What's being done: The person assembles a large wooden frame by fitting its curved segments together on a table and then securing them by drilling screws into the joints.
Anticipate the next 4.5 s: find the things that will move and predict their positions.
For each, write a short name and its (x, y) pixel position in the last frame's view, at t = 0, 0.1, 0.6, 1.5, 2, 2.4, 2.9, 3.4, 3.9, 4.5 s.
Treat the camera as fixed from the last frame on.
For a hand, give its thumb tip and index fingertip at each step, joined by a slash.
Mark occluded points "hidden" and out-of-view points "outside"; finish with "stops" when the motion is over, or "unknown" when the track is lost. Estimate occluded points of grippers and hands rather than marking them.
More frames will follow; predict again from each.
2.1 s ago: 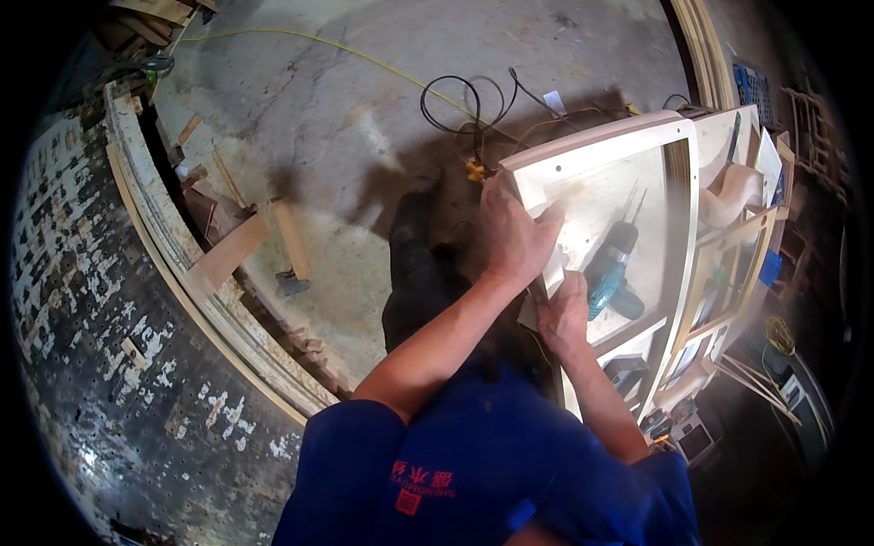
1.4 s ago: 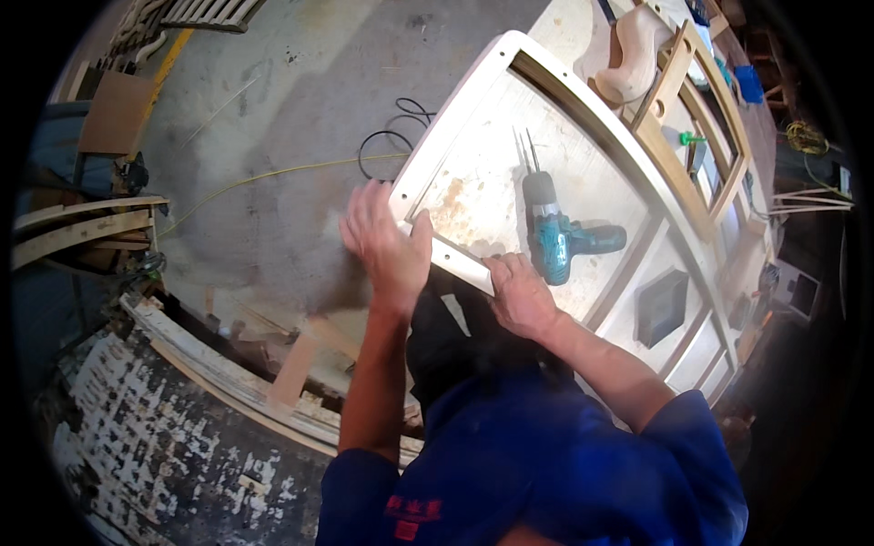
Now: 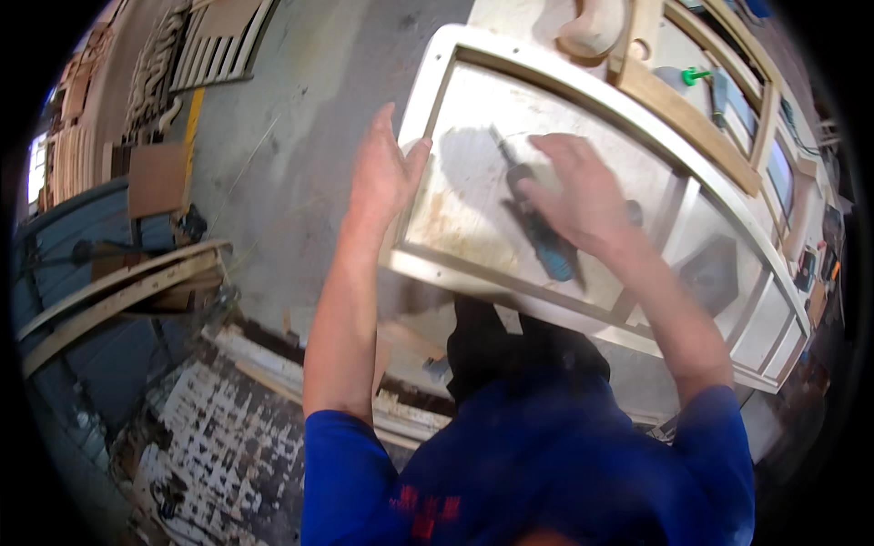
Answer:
large pale wooden frame: (664, 239) (661, 239) (661, 237) (707, 316) (711, 319) (715, 324) (679, 288) (619, 312) (602, 306) (613, 304)
left hand: (423, 146)/(391, 116) (408, 179)/(378, 148) (440, 278)/(453, 257) (417, 270)/(430, 247) (419, 271)/(427, 247) (422, 271)/(435, 248) (430, 283)/(436, 271) (427, 286)/(382, 266) (411, 266)/(381, 251) (452, 271)/(414, 261)
right hand: (532, 200)/(537, 159) (543, 252)/(543, 210) (620, 339)/(617, 311) (601, 332)/(603, 313) (669, 355)/(670, 345) (672, 356)/(671, 347) (613, 377)/(623, 344) (507, 307)/(499, 277) (511, 311)/(502, 279) (515, 299)/(505, 274)

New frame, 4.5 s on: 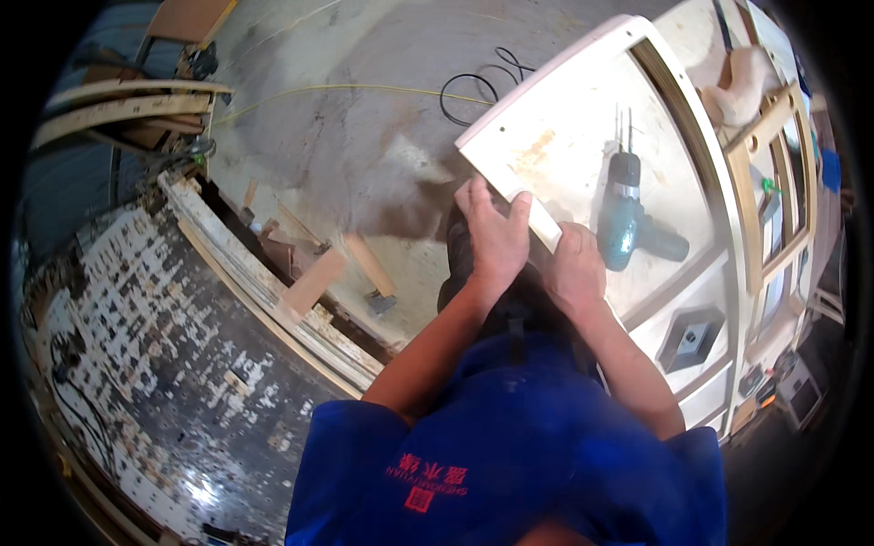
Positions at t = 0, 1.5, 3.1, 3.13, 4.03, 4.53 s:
large pale wooden frame: (676, 287) (647, 297) (691, 280) (685, 283) (659, 293) (695, 263)
left hand: (526, 197)/(488, 169) (518, 182)/(502, 158) (493, 181)/(484, 158) (495, 182)/(485, 158) (548, 174)/(483, 133) (579, 221)/(566, 222)

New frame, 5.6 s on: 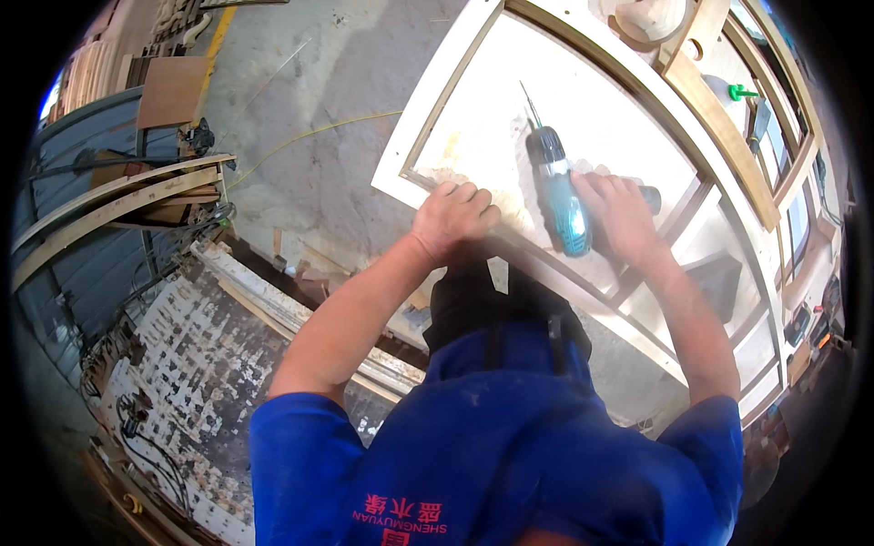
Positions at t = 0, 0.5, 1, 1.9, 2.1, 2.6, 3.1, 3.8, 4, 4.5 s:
teal cordless drill: (565, 202) (536, 266) (510, 238) (418, 147) (412, 149) (403, 157) (383, 178) (637, 410) (638, 436) (631, 451)
large pale wooden frame: (665, 243) (669, 225) (630, 251) stops
small metal screw: (523, 89) (436, 152) (406, 159) (353, 170) hidden hidden hidden hidden hidden hidden
left hand: (488, 230)/(485, 222) (500, 228)/(502, 210) (520, 235)/(522, 212) (515, 247)/(513, 221) (515, 244)/(510, 223) (524, 223)/(522, 220) (513, 224)/(519, 203) (629, 278)/(634, 264) (694, 299)/(694, 289) (702, 300)/(700, 294)
right hand: (601, 209)/(578, 171) (568, 272)/(533, 217) (541, 275)/(499, 185) (426, 173)/(386, 129) (416, 178)/(382, 136) (404, 177)/(383, 145) (431, 179)/(426, 159) (609, 427)/(644, 395) (613, 449)/(645, 422) (608, 461)/(628, 443)

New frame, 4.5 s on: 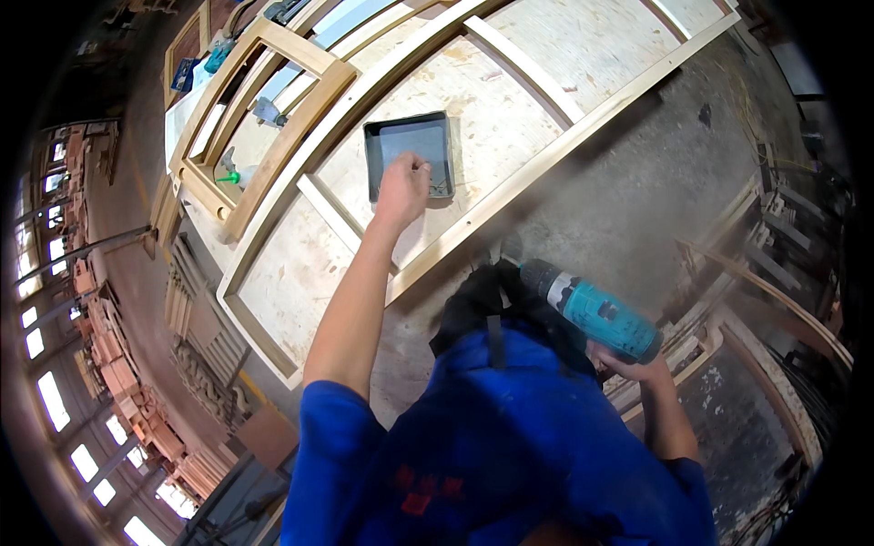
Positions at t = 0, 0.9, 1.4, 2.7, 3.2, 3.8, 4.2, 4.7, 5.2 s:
teal cordless drill: (595, 311) (628, 150) (592, 129) (560, 135) (537, 147) (334, 292) (298, 318) (286, 329) (276, 342)
large pale wooden frame: (462, 143) (462, 143) (462, 143) (467, 130) (464, 147) (335, 271) (341, 307) (334, 307) (330, 304)
small metal screw: hidden (496, 184) (468, 193) (477, 218) (460, 232) (331, 325) (317, 351) (309, 362) (306, 366)
left hand: (429, 167)/(428, 166) (485, 186)/(493, 187) (531, 184)/(506, 166) (530, 172)/(527, 168) (494, 187)/(489, 172) (329, 319)/(338, 347) (327, 321)/(328, 346) stops
right hand: (595, 350)/(593, 305) (647, 196)/(619, 173) (621, 168)/(588, 146) (597, 162)/(570, 155) (576, 171)/(547, 162) (367, 313)/(351, 290) (321, 335)/(317, 318) (303, 336)/(299, 332) (281, 348)/(273, 337)

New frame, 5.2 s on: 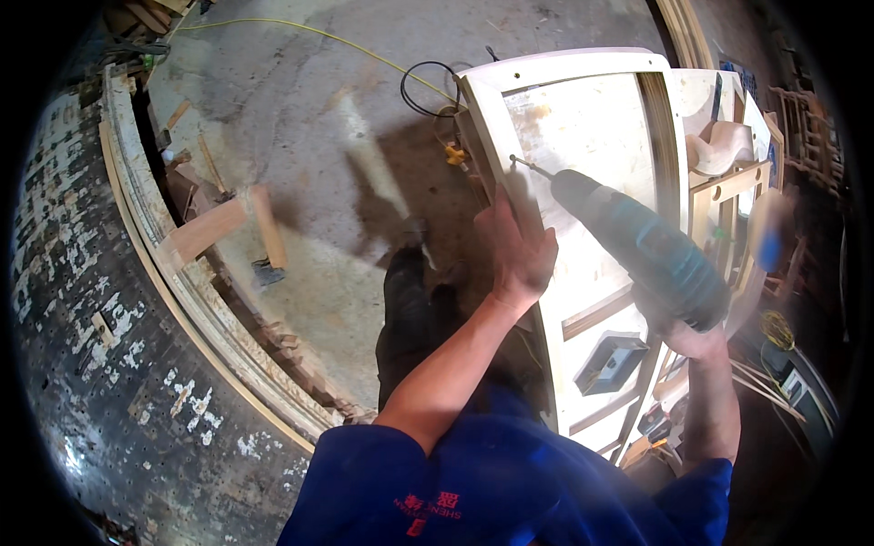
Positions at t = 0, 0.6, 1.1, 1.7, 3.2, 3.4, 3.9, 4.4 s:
teal cordless drill: (642, 248) (621, 202) (622, 197) (595, 211) (616, 442) (616, 443) (600, 456) (593, 458)
large pale wooden frame: (601, 310) (602, 296) (604, 290) (589, 300) (582, 460) stops
small metal screw: (520, 161) (502, 152) (509, 152) hidden hidden hidden hidden hidden
small metal screw: hidden hidden hidden hidden hidden (614, 396) (584, 409) (563, 402)
left hand: (555, 233)/(503, 180) (550, 236)/(505, 190) (556, 240)/(509, 190) (551, 243)/(504, 193) (625, 351)/(626, 346) (618, 390)/(621, 388) (586, 403)/(588, 402) (563, 403)/(572, 406)
right hand: (647, 299)/(645, 239) (641, 252)/(617, 171) (644, 236)/(611, 162) (606, 248)/(578, 172) (602, 455)/(607, 447) (600, 456)/(606, 445) (586, 468)/(601, 451) (586, 475)/(599, 449)

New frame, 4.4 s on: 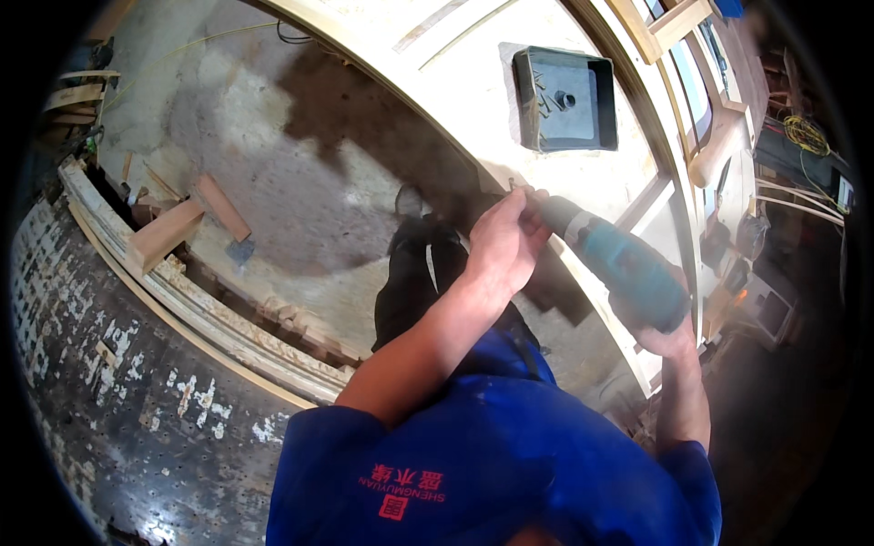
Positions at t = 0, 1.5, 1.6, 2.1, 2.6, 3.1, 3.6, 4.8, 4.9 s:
teal cordless drill: (620, 265) (609, 199) (607, 199) (603, 207) (595, 206) (587, 217) (650, 253) (614, 390) (614, 392)
left hand: (519, 190)/(539, 191) (550, 189)/(524, 186) (548, 189)/(525, 186) (541, 194)/(530, 182) (541, 197)/(529, 179) (549, 191)/(529, 182) (491, 168)/(492, 160) (612, 322)/(613, 323) (612, 329)/(614, 329)
right hand: (624, 307)/(622, 244) (632, 241)/(619, 212) (631, 242)/(618, 210) (623, 245)/(594, 193) (616, 236)/(581, 183) (613, 236)/(569, 169) (650, 290)/(654, 243) (598, 405)/(608, 390) (596, 409)/(607, 393)

